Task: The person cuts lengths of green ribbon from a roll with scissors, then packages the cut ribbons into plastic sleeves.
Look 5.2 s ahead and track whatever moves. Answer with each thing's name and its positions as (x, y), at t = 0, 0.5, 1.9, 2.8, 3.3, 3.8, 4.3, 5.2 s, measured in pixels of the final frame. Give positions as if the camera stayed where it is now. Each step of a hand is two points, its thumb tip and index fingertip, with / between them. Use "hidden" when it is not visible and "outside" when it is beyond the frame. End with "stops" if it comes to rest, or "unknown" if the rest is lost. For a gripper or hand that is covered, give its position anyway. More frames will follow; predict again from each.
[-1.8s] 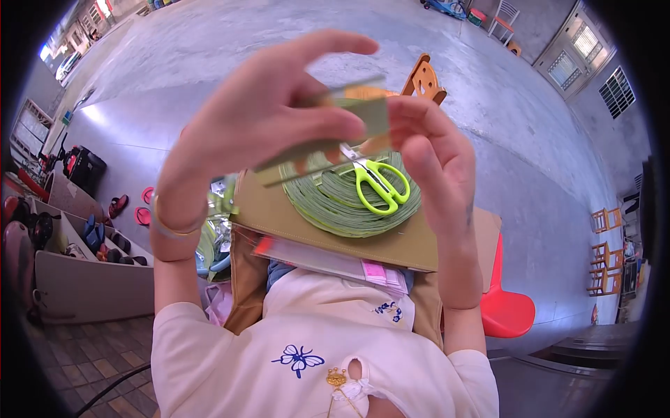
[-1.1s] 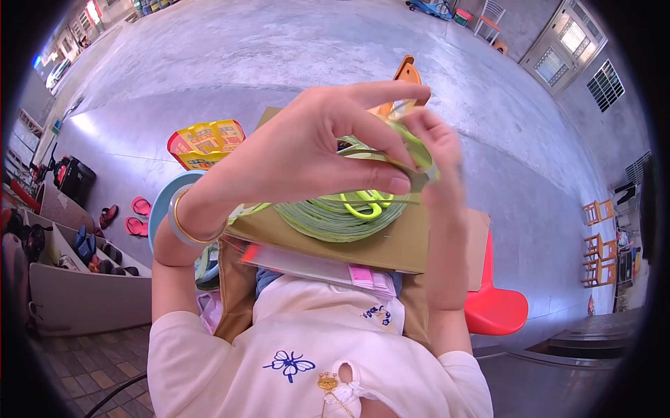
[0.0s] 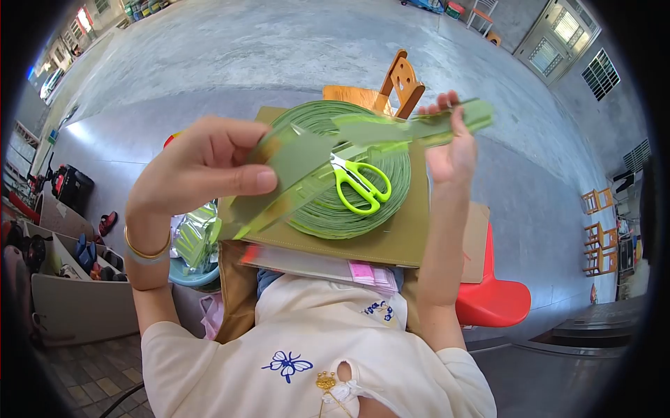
green ribbon length: (361, 136) (358, 130) (394, 136) (360, 184) (348, 200) (360, 210) (358, 208) (338, 174)
left hand: (273, 185)/(297, 166) (374, 98)/(370, 85) (330, 213)/(337, 203) (389, 149)/(386, 145) (360, 145)/(348, 145) (347, 154)/(361, 134) (343, 168)/(357, 151) (342, 153)/(349, 127)
right hand: (467, 107)/(448, 93) (379, 96)/(340, 92) (437, 100)/(432, 95) (385, 131)/(334, 128) (400, 144)/(322, 151) (349, 198)/(323, 212) (337, 196)/(321, 212) (340, 187)/(355, 145)

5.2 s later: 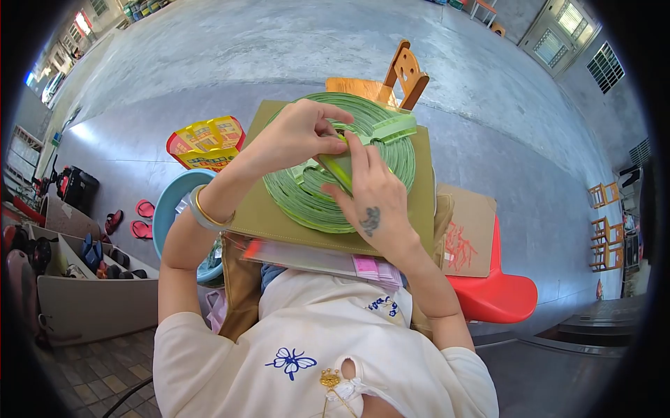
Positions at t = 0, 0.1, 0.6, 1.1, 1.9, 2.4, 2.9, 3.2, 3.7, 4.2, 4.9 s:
green ribbon length: (338, 167) (342, 189) (380, 159) (388, 153) (384, 165) (392, 167) (415, 157) (420, 155) (347, 181) (384, 157) (393, 167)
left hand: (341, 146)/(349, 119) (330, 155)/(352, 122) (323, 138)/(344, 110) (354, 178)/(359, 146) (340, 217)/(367, 212) (361, 193)/(362, 193) (367, 185)/(368, 184) (372, 196)/(372, 186) (325, 164)/(331, 154) (298, 275)/(301, 263) (294, 240)/(291, 243)
right hand: (340, 180)/(355, 138) (343, 188)/(360, 145) (379, 157)/(355, 154) (391, 152)/(370, 143) (388, 152)/(364, 143) (405, 152)/(379, 135) (404, 154)/(391, 146) (413, 151)/(393, 140) (348, 201)/(344, 207) (389, 162)/(372, 183) (396, 176)/(371, 193)

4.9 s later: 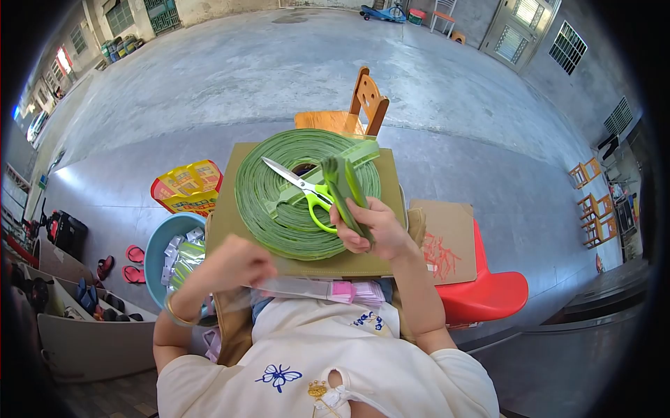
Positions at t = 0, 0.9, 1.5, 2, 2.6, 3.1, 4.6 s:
green ribbon length: (347, 191) (338, 166) (306, 213) (312, 206) (301, 201) (294, 196) (272, 199)
clear plastic sleeve with white header: (293, 289) (325, 164) (277, 169) (282, 179) (291, 186) (287, 189) (272, 199)
left hand: (270, 267)/(268, 271) (281, 226)/(293, 192) (280, 186)/(272, 158) (288, 216)/(312, 199) (288, 220)/(307, 203) (300, 227)/(313, 200) (300, 232)/(288, 204)
right hand: (349, 199)/(331, 217) (339, 169)/(318, 166) (305, 216)/(303, 234) (312, 206)/(307, 225) (308, 212)/(297, 222) (325, 232)/(315, 216) (314, 238)/(316, 238)

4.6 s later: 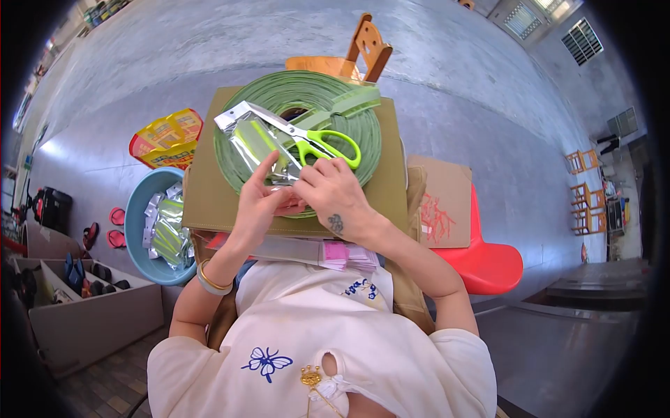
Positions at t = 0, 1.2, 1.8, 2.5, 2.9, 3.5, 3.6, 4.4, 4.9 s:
green ribbon length: (256, 148) (279, 154) (259, 173) (265, 183) (268, 182) (270, 185) (271, 185) (136, 202) (154, 217)
clear plastic sleeve with white header: (256, 148) (281, 157) (259, 172) (263, 176) (265, 174) (269, 179) (269, 177) (134, 203) (154, 217)
scissors with lime green handles: (305, 137) (305, 137) (305, 137) (305, 137) (305, 137) (305, 137) (305, 137) (300, 138) (345, 125)
left hand: (289, 188)/(276, 154) (268, 204)/(282, 195) (271, 221)/(267, 218) (265, 220)/(263, 225) (268, 220)/(264, 226) (266, 221)/(262, 226) (257, 214)/(260, 220) (144, 204)/(148, 206) (224, 131)/(222, 118)
right hand: (306, 195)/(308, 195) (459, 171)/(460, 174) (291, 221)/(292, 212) (292, 215)/(300, 217) (294, 211)/(297, 209) (296, 200)/(297, 211) (296, 202)/(297, 211) (329, 167)/(330, 160) (342, 134)/(349, 132)

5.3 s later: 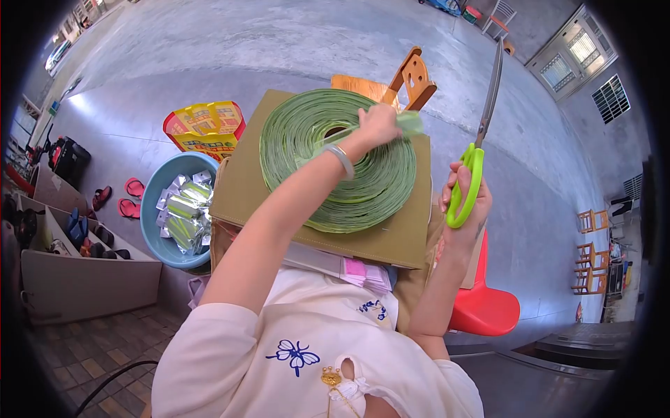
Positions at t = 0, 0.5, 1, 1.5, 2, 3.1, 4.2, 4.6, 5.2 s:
scissors with lime green handles: (477, 146) (482, 150) (486, 154) (477, 154) (433, 181) (337, 217) (322, 159) stops
green ribbon length: (398, 124) (152, 101) (231, 198) (213, 206) (307, 233) (260, 193) (248, 98) (403, 138) (324, 162)
left hand: (404, 136)/(388, 123) (81, 126)/(73, 131) (283, 233)/(280, 215) (209, 213)/(204, 190) (312, 220)/(307, 223) (292, 160)/(295, 160) (277, 4)/outside (385, 145)/(386, 133) (383, 125)/(373, 122)
right hand: (463, 165)/(455, 166) (471, 167)/(461, 167) (472, 172)/(463, 171) (464, 172)/(455, 171) (428, 218)/(403, 221) (346, 237)/(341, 257) (349, 138)/(331, 110) (494, 77)/(482, 77) (371, 143)/(353, 99)

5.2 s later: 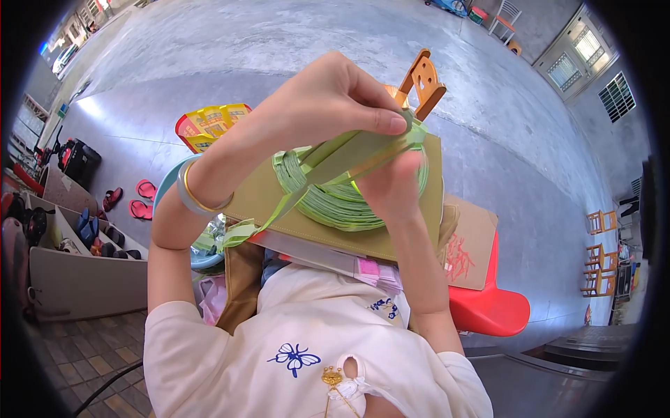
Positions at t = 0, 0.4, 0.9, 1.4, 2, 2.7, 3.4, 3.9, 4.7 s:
green ribbon length: (354, 152) (352, 147) (375, 141) (356, 138) (348, 137) (341, 162) (377, 145) (363, 160) (379, 153)
left hand: (398, 124)/(388, 122) (393, 109)/(386, 112) (371, 125)/(374, 118) (202, 184)/(214, 182) (376, 106)/(373, 105) (351, 120)/(349, 109) (286, 222)/(300, 219) (313, 181)/(333, 157) (324, 210)/(340, 200)
right hand: (388, 142)/(368, 100) (354, 130)/(347, 109) (396, 114)/(372, 105) (465, 111)/(454, 93) (382, 107)/(338, 86) (334, 142)/(313, 130) (452, 107)/(444, 89) (408, 110)/(393, 97) (442, 104)/(434, 98)

